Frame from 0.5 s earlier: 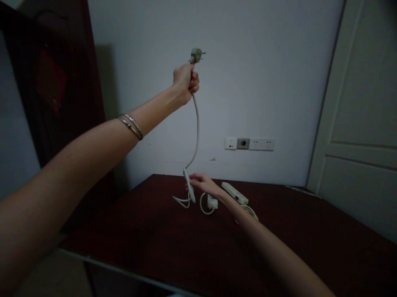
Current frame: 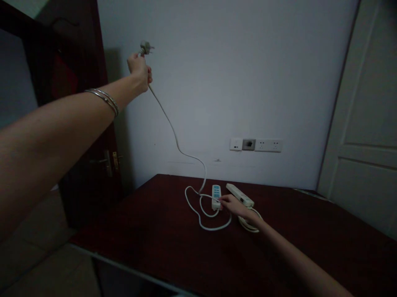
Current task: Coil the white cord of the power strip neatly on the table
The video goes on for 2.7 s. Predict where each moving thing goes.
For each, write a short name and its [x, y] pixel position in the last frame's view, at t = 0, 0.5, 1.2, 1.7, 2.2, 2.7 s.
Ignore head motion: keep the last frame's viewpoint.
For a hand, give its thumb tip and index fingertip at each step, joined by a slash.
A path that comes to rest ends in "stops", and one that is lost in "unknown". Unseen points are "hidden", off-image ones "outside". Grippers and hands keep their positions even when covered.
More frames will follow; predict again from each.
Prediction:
white power strip cord with plug: [204, 180] [188, 190] [198, 203] [202, 211] stops
right hand: [219, 203]/[220, 208] [223, 212]/[222, 216] [227, 219]/[222, 216] [239, 224]/[232, 215] [230, 211]/[223, 202] [228, 194]/[222, 183]

